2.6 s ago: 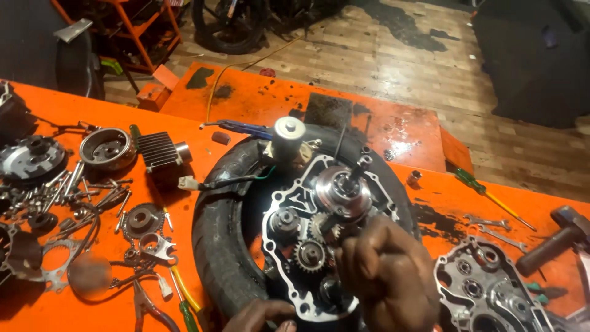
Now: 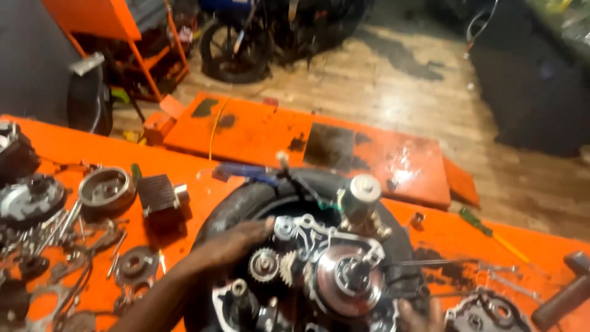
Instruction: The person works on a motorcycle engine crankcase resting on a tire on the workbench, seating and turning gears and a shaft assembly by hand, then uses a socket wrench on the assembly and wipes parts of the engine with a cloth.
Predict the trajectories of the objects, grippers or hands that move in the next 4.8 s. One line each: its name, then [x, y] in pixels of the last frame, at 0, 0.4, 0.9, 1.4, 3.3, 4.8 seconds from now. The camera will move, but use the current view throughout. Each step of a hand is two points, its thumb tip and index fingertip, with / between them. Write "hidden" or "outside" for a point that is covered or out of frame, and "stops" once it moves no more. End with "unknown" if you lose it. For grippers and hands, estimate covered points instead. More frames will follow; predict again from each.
open engine crankcase with gears: [304, 281] [307, 280] [305, 289] [310, 285] [335, 293] [335, 293]
left hand: [272, 221]/[286, 236] [276, 212]/[290, 231] [269, 219]/[283, 231] [271, 221]/[281, 233] outside unknown

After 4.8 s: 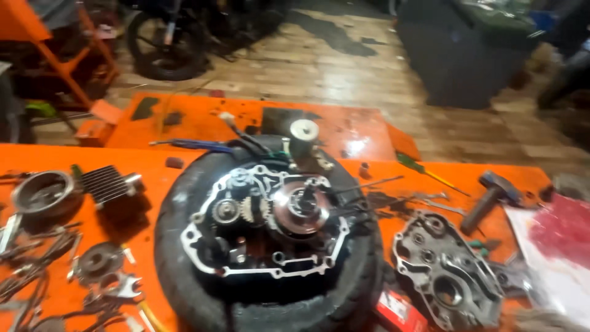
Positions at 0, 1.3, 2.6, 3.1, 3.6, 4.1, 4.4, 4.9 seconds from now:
open engine crankcase with gears: [267, 223] [246, 232] [233, 210] [257, 215] [241, 214] [241, 214] [248, 219] [259, 235]
dirty beige cloth: hidden [349, 223] [241, 161] [180, 197] [74, 114] [170, 190] [193, 182] [211, 203]
right hand: [450, 292]/[461, 283] [340, 227]/[336, 206] [245, 157]/[228, 161] [167, 181]/[176, 189] [100, 126]/[93, 103] [346, 201]/[343, 174] [338, 214]/[329, 174] [349, 221]/[334, 185]

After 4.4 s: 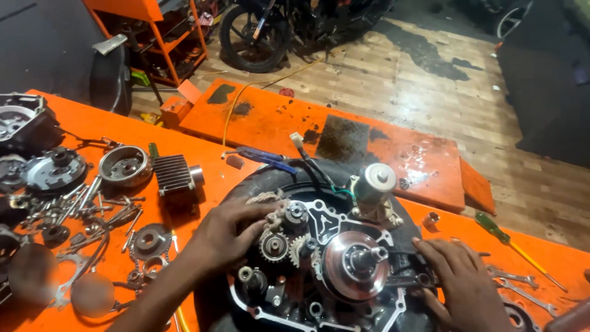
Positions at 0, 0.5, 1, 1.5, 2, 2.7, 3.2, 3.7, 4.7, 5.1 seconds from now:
dirty beige cloth: [270, 212] [284, 246] [304, 294] outside outside outside [371, 316] [390, 327] [298, 190] [297, 187]
right hand: [418, 292]/[420, 241] [424, 295]/[416, 247] [427, 325]/[438, 290] outside/[367, 331] outside outside outside/[389, 308] outside/[413, 322] [315, 219]/[301, 197] [325, 215]/[327, 207]

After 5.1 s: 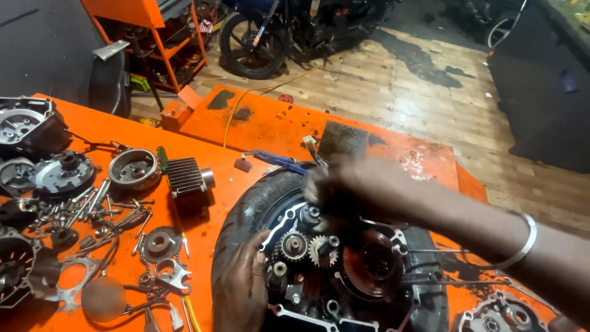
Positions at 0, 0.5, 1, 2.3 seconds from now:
dirty beige cloth: [315, 189] [300, 217] [301, 207] [362, 196]
right hand: [343, 216]/[344, 209] [317, 222]/[317, 207] [323, 210]/[312, 195] [363, 200]/[362, 154]

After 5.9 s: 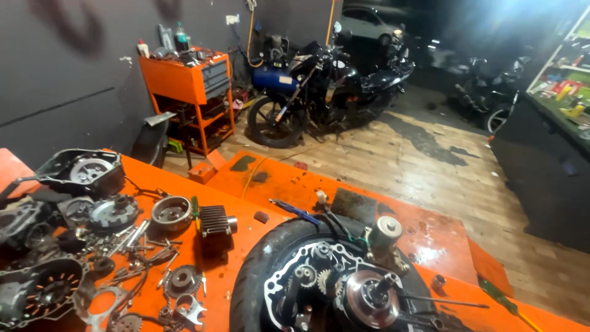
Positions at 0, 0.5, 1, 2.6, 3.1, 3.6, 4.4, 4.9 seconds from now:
steel crankshaft with connecting rod: [372, 299] [372, 299] [372, 299] [372, 299] [365, 292] [366, 289] [364, 295] [359, 298]

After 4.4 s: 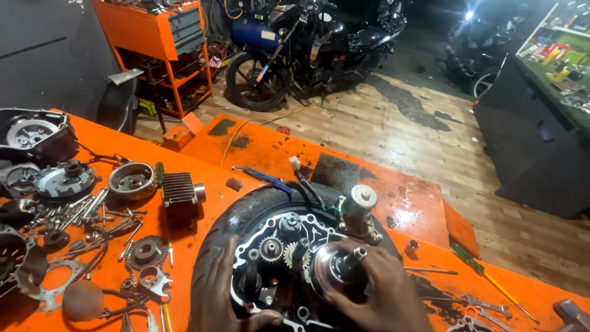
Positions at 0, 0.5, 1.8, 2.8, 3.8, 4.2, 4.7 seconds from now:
open engine crankcase with gears: [302, 275] [301, 275] [306, 274] [305, 273] [312, 254] stops
steel crankshaft with connecting rod: [341, 270] [337, 271] [341, 271] [338, 266] [341, 253] [347, 255] [338, 272]
left hand: [279, 319]/[230, 240] [277, 318]/[230, 242] [279, 317]/[234, 241] [280, 313]/[234, 241] [252, 257]/[263, 239] [271, 251]/[274, 240] [257, 266]/[252, 228]
right hand: [331, 295]/[348, 252] [359, 303]/[374, 267] [393, 280]/[389, 275] [413, 271]/[405, 268] [356, 252]/[363, 236] [354, 247]/[360, 231] [361, 261]/[347, 246]

